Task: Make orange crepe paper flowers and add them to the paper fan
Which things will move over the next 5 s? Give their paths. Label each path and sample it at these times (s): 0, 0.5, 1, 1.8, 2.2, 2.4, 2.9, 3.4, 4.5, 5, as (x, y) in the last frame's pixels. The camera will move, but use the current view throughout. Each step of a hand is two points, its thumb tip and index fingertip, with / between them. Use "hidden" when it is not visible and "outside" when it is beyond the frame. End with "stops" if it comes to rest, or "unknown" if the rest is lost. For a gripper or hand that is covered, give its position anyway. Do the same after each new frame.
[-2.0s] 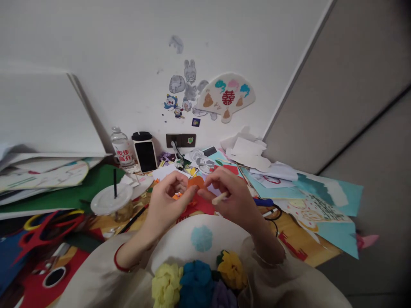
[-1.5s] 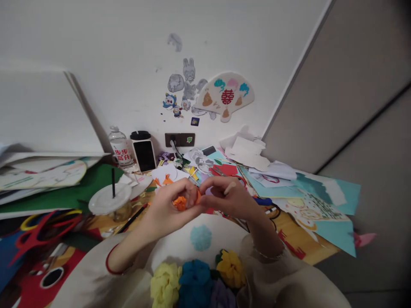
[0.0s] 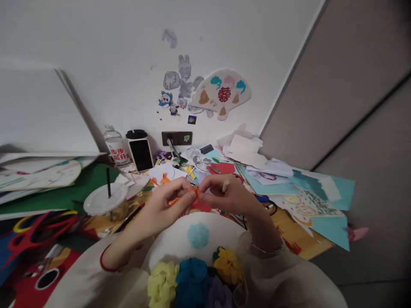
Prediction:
wooden stick: (225, 186) (199, 208) (223, 168) (205, 178) (201, 180) (199, 179) (211, 186) stops
orange crepe paper petal: (195, 193) (185, 183) (191, 182) (188, 195) (185, 188) (186, 185) (188, 197) (191, 198) (187, 198) (187, 193)
orange crepe paper petal: (196, 194) (196, 229) (196, 236) stops
left hand: (194, 193)/(190, 202) (179, 176)/(175, 179) (184, 175)/(180, 177) (194, 186)/(191, 182) (187, 180)/(190, 177) (187, 181)/(183, 171) (193, 182)/(189, 183) (192, 187)/(192, 188) (191, 192)/(192, 191) (188, 189)/(188, 190)
right hand: (199, 198)/(200, 199) (203, 224)/(201, 222) (195, 187)/(197, 181) (193, 188)/(196, 174) (202, 181)/(192, 181) (203, 180)/(194, 174) (195, 189)/(190, 194) (196, 188)/(197, 186) (192, 190)/(194, 191) (193, 189)/(192, 188)

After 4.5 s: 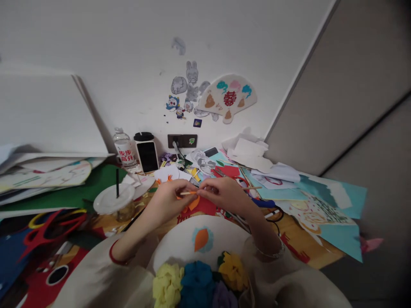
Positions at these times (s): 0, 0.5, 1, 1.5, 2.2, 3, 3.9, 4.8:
wooden stick: (215, 191) (216, 189) (216, 189) (216, 188) (223, 188) (224, 188) (230, 194) (222, 191)
orange crepe paper petal: (193, 200) (193, 195) (193, 195) (193, 194) (193, 195) (190, 196) (191, 199) (185, 196)
left hand: (197, 195)/(198, 194) (194, 191)/(195, 192) (195, 191)/(194, 191) (195, 192)/(196, 190) (192, 195)/(183, 210) (192, 197)/(179, 216) (178, 205)/(179, 212) (178, 203)/(174, 213)
right hand: (198, 192)/(200, 193) (199, 191)/(198, 190) (199, 191)/(197, 192) (200, 190)/(197, 192) (199, 193)/(199, 194) (198, 196)/(197, 199) (199, 201)/(197, 202) (192, 198)/(194, 202)

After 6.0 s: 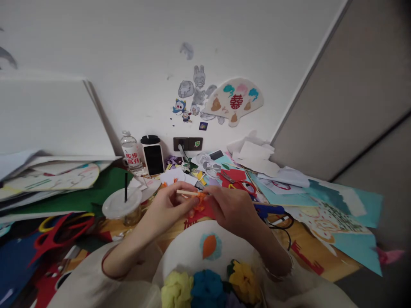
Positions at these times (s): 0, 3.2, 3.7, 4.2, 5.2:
wooden stick: (209, 195) (270, 262) (268, 256) (268, 251) (228, 240)
right hand: (209, 196)/(205, 194) (268, 295)/(265, 283) (262, 283)/(257, 274) (262, 272)/(259, 266) (230, 247)/(231, 243)

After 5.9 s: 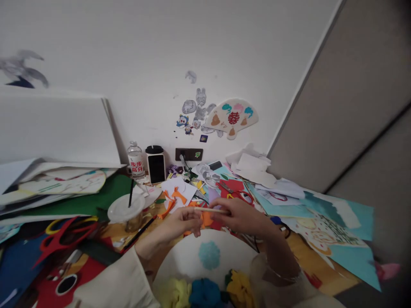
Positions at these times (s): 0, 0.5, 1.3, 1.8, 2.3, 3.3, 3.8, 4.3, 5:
wooden stick: (220, 211) (222, 204) (219, 209) (224, 211) (228, 212) (232, 213) (234, 214) (233, 218) (228, 216)
orange crepe paper petal: (206, 217) (205, 210) (202, 206) (204, 217) (206, 224) (211, 227) (213, 228) (216, 237) (215, 238)
left hand: (206, 220)/(203, 222) (203, 212)/(200, 210) (201, 206)/(196, 210) (198, 209)/(195, 219) (202, 214)/(198, 226) (206, 223)/(204, 230) (208, 227)/(205, 231) (187, 254)/(185, 265) (205, 236)/(203, 241)
right hand: (211, 216)/(209, 212) (212, 206)/(224, 214) (213, 213)/(221, 218) (212, 214)/(213, 219) (208, 218)/(204, 221) (210, 224)/(209, 227) (211, 226)/(211, 229) (213, 230)/(214, 234) (210, 233)/(208, 238)

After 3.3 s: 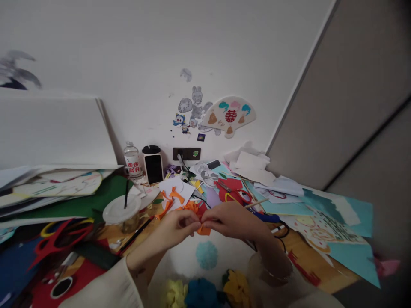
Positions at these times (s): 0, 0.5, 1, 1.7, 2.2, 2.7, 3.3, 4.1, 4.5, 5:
wooden stick: (228, 213) (230, 214) (229, 218) (223, 216) (223, 214) (215, 217) stops
orange crepe paper petal: (204, 228) (206, 230) (209, 238) (206, 239) (201, 238) (194, 235) stops
left hand: (201, 224)/(199, 230) (203, 227)/(200, 232) (183, 255)/(180, 267) (200, 237)/(198, 242) (197, 230)/(196, 236) (194, 227)/(189, 233) (194, 224)/(191, 236) (194, 225)/(194, 235) (193, 225)/(194, 227) (190, 222)/(188, 235)
right hand: (205, 224)/(205, 228) (207, 226)/(207, 229) (208, 230)/(210, 235) (205, 233)/(203, 238) (199, 226)/(201, 228) (192, 227)/(199, 226) (194, 222)/(199, 227) (192, 226)/(198, 226) (192, 225)/(197, 225) (194, 220)/(198, 224)

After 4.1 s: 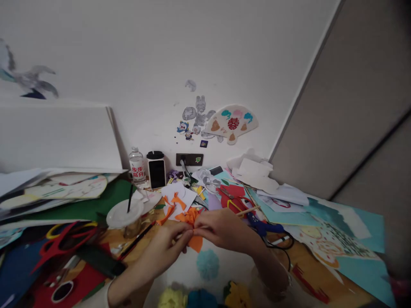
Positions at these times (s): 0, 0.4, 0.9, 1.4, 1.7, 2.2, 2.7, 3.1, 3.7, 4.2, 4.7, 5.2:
wooden stick: (217, 222) (216, 222) (217, 222) (220, 223) (218, 224) (217, 223) (217, 222) (215, 222) (217, 225) (217, 228) (229, 235) (226, 232)
orange crepe paper petal: (195, 241) (195, 237) (194, 240) (195, 240) (194, 241) (194, 239) (193, 242) (192, 235) (192, 241) (189, 241) (185, 240) (181, 246)
left hand: (196, 231)/(195, 242) (194, 232)/(195, 234) (192, 229)/(189, 242) (192, 231)/(194, 232) (193, 233)/(193, 237) (191, 231)/(193, 231) (192, 233)/(194, 234) (192, 231)/(191, 239) (187, 237)/(179, 253) (184, 241)/(179, 256) (180, 250)/(177, 263) (181, 247)/(177, 263)
right hand: (194, 233)/(199, 233) (193, 232)/(199, 232) (196, 227)/(199, 231) (197, 227)/(200, 230) (195, 232)/(197, 229) (196, 232)/(196, 226) (194, 236)/(198, 235) (194, 231)/(199, 233) (199, 235)/(204, 239) (203, 241)/(204, 244) (196, 241)/(196, 249) (188, 246)/(191, 248)

